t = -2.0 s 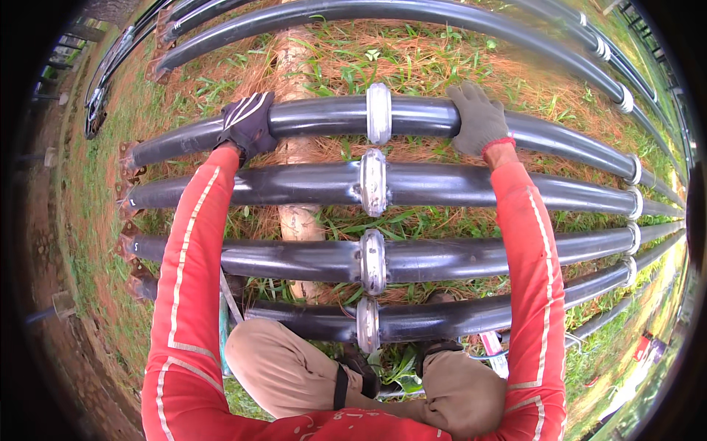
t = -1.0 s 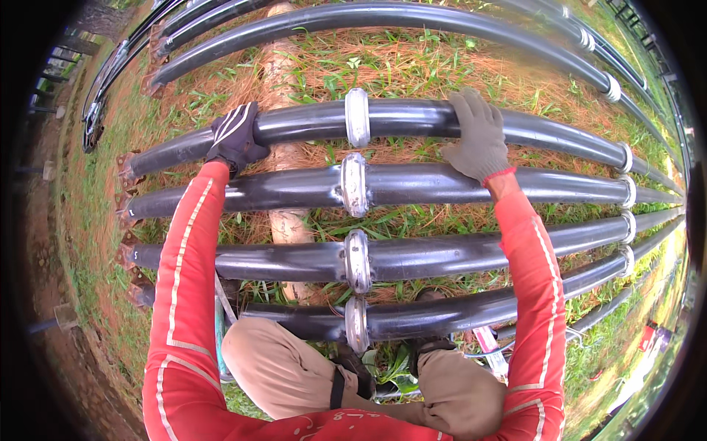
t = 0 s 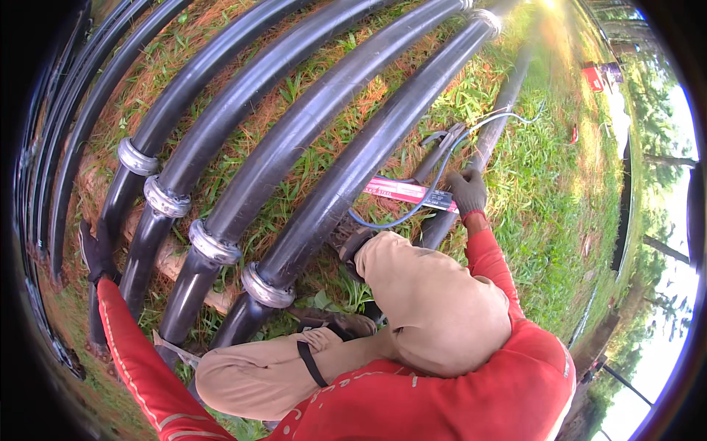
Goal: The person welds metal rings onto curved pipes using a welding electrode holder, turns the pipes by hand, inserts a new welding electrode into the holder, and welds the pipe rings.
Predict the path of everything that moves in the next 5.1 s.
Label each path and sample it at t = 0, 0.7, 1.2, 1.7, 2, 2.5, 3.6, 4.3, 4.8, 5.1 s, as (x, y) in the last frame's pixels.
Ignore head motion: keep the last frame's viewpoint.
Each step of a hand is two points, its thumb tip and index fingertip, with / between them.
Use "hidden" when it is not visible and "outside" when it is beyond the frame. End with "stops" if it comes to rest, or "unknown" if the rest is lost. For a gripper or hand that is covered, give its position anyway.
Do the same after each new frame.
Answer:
welding electrode holder with electrode: (440, 152) (439, 138) (474, 126) (365, 67) (258, 104) (226, 133) (261, 102) (252, 97) (245, 117) (267, 82)
thin bent metal rod: hidden (101, 240) (111, 222) (159, 167) (233, 161) (219, 187) hidden (265, 216) (272, 226) (160, 236)
left hand: (96, 223)/(82, 219) (87, 259)/(81, 260) (102, 271)/(99, 254) (149, 232)/(145, 216) (224, 237)/(211, 216) (264, 250)/(258, 226) (295, 309)/(288, 263) (285, 274)/(313, 257) (275, 254)/(297, 241) (212, 252)/(227, 245)
right hand: (448, 171)/(457, 176) (419, 156)/(432, 143) (443, 127)/(452, 119) (358, 135)/(355, 107) (275, 196)/(273, 147) (261, 227)/(250, 183) (273, 184)/(262, 144) (269, 194)/(256, 152) (252, 193)/(246, 156) (269, 153)/(274, 118)

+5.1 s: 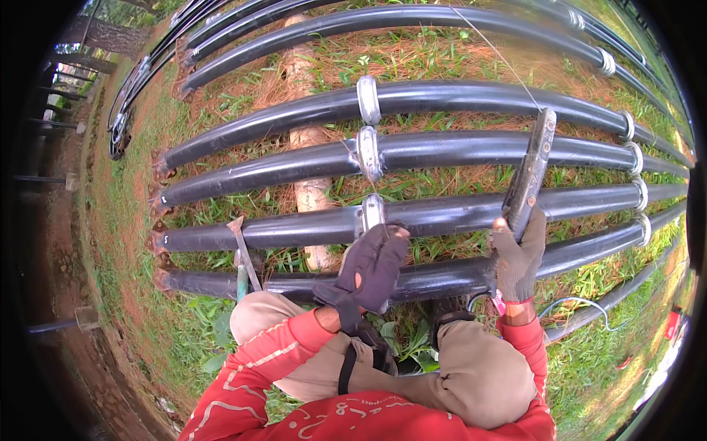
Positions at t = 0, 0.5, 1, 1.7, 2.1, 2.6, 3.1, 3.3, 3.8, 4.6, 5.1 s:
welding electrode holder with electrode: (529, 176) (492, 171) (467, 170) (474, 164) (474, 145) (473, 126) (465, 129) (470, 128) (464, 131) (476, 140) (462, 134)
thin bent metal rod: (370, 185) (350, 164) (306, 132) (308, 124) (324, 95) (373, 107) (375, 115) (375, 119) stops
left hand: (405, 241)/(411, 244) (354, 187)/(353, 193) (317, 169)/(319, 168) (312, 165)/(312, 166) (328, 109)/(331, 119) (366, 126)/(360, 118) (359, 142)/(362, 134) (357, 146)/(360, 136) (349, 150)/(356, 137) stops
right hand: (498, 224)/(515, 204) (483, 228)/(504, 194) (470, 219)/(490, 184) (473, 216)/(498, 180) (479, 199)/(502, 161) (482, 180)/(501, 139) (472, 180)/(487, 145) (474, 178)/(487, 143) (472, 181)/(486, 144) (479, 172)/(477, 152) (479, 185)/(490, 145)

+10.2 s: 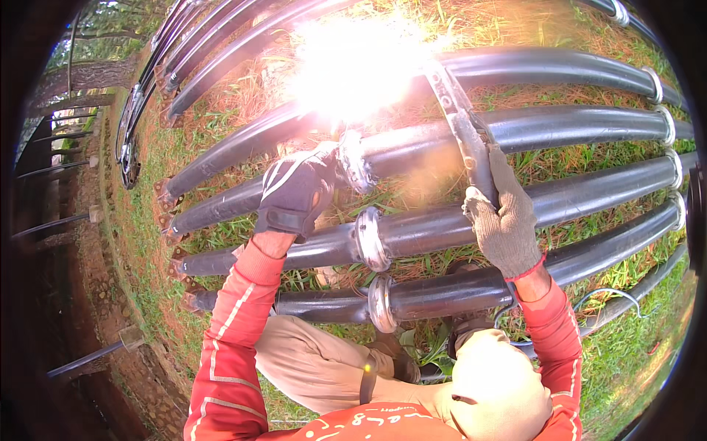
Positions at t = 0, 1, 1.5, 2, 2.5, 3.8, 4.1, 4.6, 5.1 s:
welding electrode holder with electrode: (463, 128) (463, 130) (469, 128) (463, 128) (469, 125) (462, 120) (479, 127) (465, 128) (464, 127)
left hand: (329, 167)/(332, 156) (338, 164)/(334, 149) (339, 156)/(335, 144) (336, 159)/(334, 150) (339, 155)/(335, 141) (308, 151)/(304, 129) (347, 159)/(350, 143) (344, 159)/(344, 148) (343, 156)/(343, 146)
right hand: (477, 191)/(492, 143) (474, 192)/(490, 146) (481, 190)/(495, 145) (476, 192)/(491, 148) (479, 190)/(495, 145) (462, 185)/(487, 141) (480, 188)/(503, 141) (474, 192)/(488, 149) (474, 188)/(490, 142)

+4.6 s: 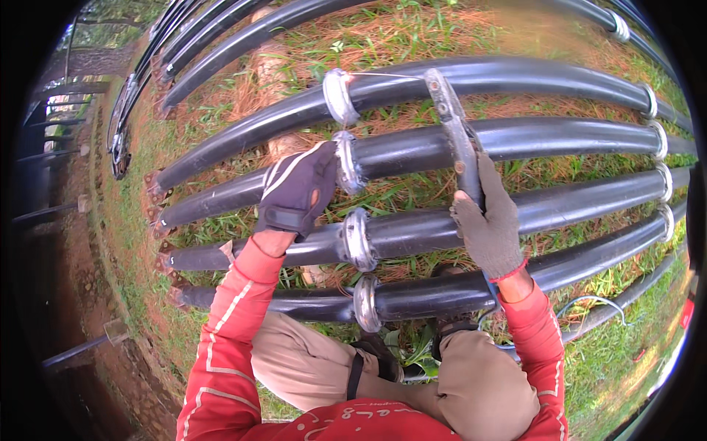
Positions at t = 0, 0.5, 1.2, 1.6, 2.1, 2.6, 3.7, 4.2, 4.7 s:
welding electrode holder with electrode: (456, 135) (455, 133) (452, 133) (461, 128) (452, 134) (453, 134) (468, 170) (452, 171) (446, 169)
left hand: (336, 159)/(336, 148) (335, 156)/(335, 146) (334, 155)/(335, 142) (334, 153)/(333, 141) (337, 156)/(334, 145) (338, 156)/(338, 145) (334, 177)/(338, 160) (332, 182)/(337, 167) (331, 183)/(338, 167)
right hand: (462, 197)/(478, 156) (462, 192)/(480, 149) (461, 193)/(478, 148) (468, 190)/(486, 145) (463, 191)/(476, 148) (461, 191)/(477, 149) (473, 234)/(497, 190) (463, 233)/(486, 191) (459, 231)/(481, 185)

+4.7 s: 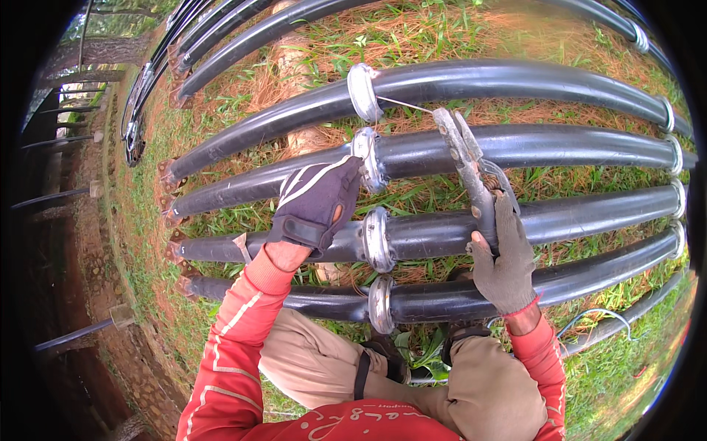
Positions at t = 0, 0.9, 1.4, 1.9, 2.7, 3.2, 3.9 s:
left hand: (351, 181)/(358, 165) (350, 180)/(354, 164) (352, 179)/(358, 162) (358, 178)/(346, 184) (350, 180)/(358, 163) (353, 176)/(360, 157) (352, 177)/(361, 155)

